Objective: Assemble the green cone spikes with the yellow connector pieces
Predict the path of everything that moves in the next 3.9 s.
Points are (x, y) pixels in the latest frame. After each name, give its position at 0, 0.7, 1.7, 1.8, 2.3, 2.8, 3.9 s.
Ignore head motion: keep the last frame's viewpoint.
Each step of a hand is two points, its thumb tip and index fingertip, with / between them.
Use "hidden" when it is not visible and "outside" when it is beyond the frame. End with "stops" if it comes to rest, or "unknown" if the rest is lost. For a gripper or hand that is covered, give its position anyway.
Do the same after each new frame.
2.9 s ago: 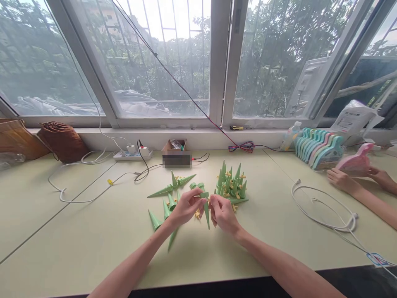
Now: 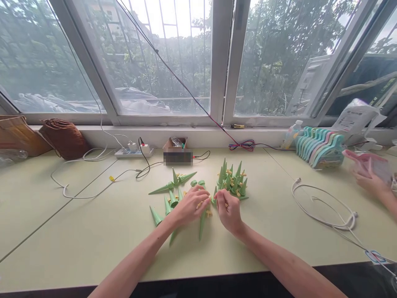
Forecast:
small yellow connector: hidden (212, 201) (211, 202) (211, 202) (206, 189) (207, 191) (210, 193)
left hand: (211, 201)/(213, 207) (212, 202)/(209, 214) (211, 201)/(209, 213) (211, 200)/(210, 211) (204, 190)/(205, 194) (204, 192)/(203, 198) (203, 189)/(205, 190)
right hand: (220, 193)/(217, 204) (217, 194)/(215, 207) (215, 195)/(214, 207) (215, 195)/(215, 207) (213, 194)/(210, 200) (210, 196)/(207, 193) (211, 196)/(210, 196)

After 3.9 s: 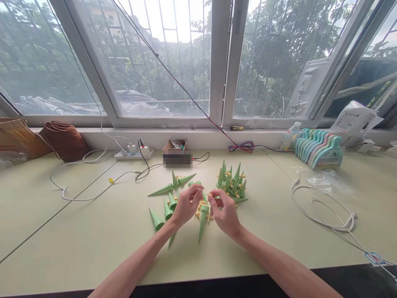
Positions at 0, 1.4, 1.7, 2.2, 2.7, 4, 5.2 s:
green cone spike: (203, 222) (197, 209) (197, 210) (197, 211) stops
small yellow connector: (209, 195) (205, 197) (204, 199) (206, 198) (204, 200) stops
right hand: (210, 198)/(209, 198) (208, 201)/(204, 199) (207, 203)/(201, 202) (211, 200)/(204, 200) (207, 202)/(202, 204) (204, 204)/(202, 204) (203, 203)/(205, 210)

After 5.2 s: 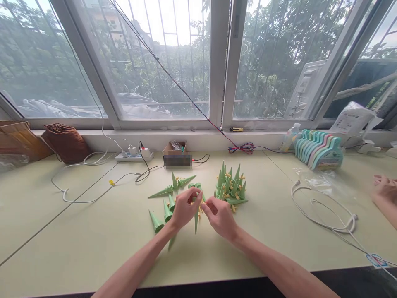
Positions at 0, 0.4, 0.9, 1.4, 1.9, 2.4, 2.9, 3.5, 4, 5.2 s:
right hand: (203, 204)/(205, 212) (202, 207)/(205, 212) (202, 208)/(203, 210) (202, 208)/(203, 212) (202, 208)/(205, 215) (203, 208)/(205, 215) (202, 206)/(206, 216) (203, 206)/(208, 217) stops

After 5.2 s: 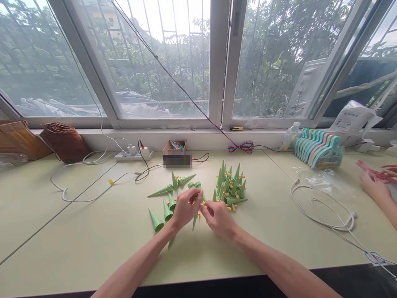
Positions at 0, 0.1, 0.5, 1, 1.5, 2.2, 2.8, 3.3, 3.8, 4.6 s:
green cone spike: (195, 217) (195, 217) (195, 216) (195, 216) (194, 218) (193, 220) (191, 222) stops

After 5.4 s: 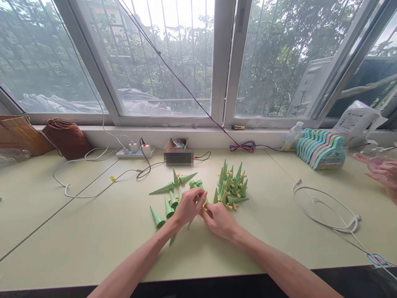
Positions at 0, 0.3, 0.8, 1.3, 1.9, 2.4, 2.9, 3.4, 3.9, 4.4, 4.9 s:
right hand: (202, 211)/(210, 219) (201, 211)/(209, 219) (202, 211)/(210, 220) (202, 212)/(210, 219) (202, 213)/(210, 220) (202, 212)/(209, 220) (203, 207)/(209, 218) (203, 206)/(208, 216) (203, 206)/(206, 213) (203, 204)/(203, 210) (204, 204)/(206, 213)

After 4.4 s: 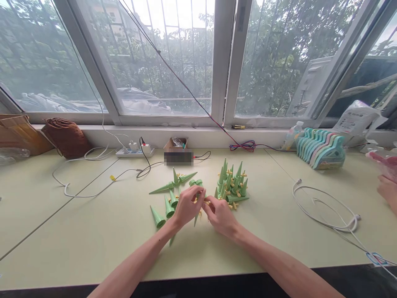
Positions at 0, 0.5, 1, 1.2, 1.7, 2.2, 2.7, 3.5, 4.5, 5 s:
green cone spike: (196, 218) (196, 218) (192, 222) (192, 222) (188, 224) (187, 224) (192, 221) (193, 220) (186, 225) (191, 222)
right hand: (203, 203)/(203, 210) (204, 204)/(206, 212) (205, 206)/(206, 214) (204, 207)/(207, 214) (204, 211)/(208, 216) (203, 209)/(206, 218) (204, 205)/(207, 213) (203, 205)/(206, 211) (204, 209)/(206, 217) (202, 207)/(205, 212)

